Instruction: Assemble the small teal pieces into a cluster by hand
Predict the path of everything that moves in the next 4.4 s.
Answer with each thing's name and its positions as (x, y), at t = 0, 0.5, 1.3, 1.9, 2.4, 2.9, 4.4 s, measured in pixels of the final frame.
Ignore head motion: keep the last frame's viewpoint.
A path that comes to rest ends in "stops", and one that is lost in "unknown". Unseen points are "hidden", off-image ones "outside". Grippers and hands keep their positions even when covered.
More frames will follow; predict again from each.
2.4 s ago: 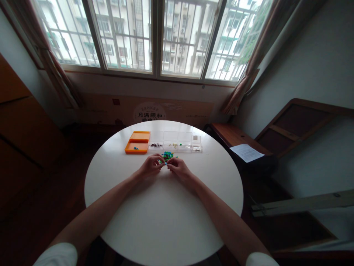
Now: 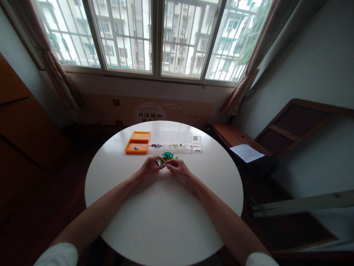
small teal piece assembly: (165, 165) (164, 164) (157, 161) stops

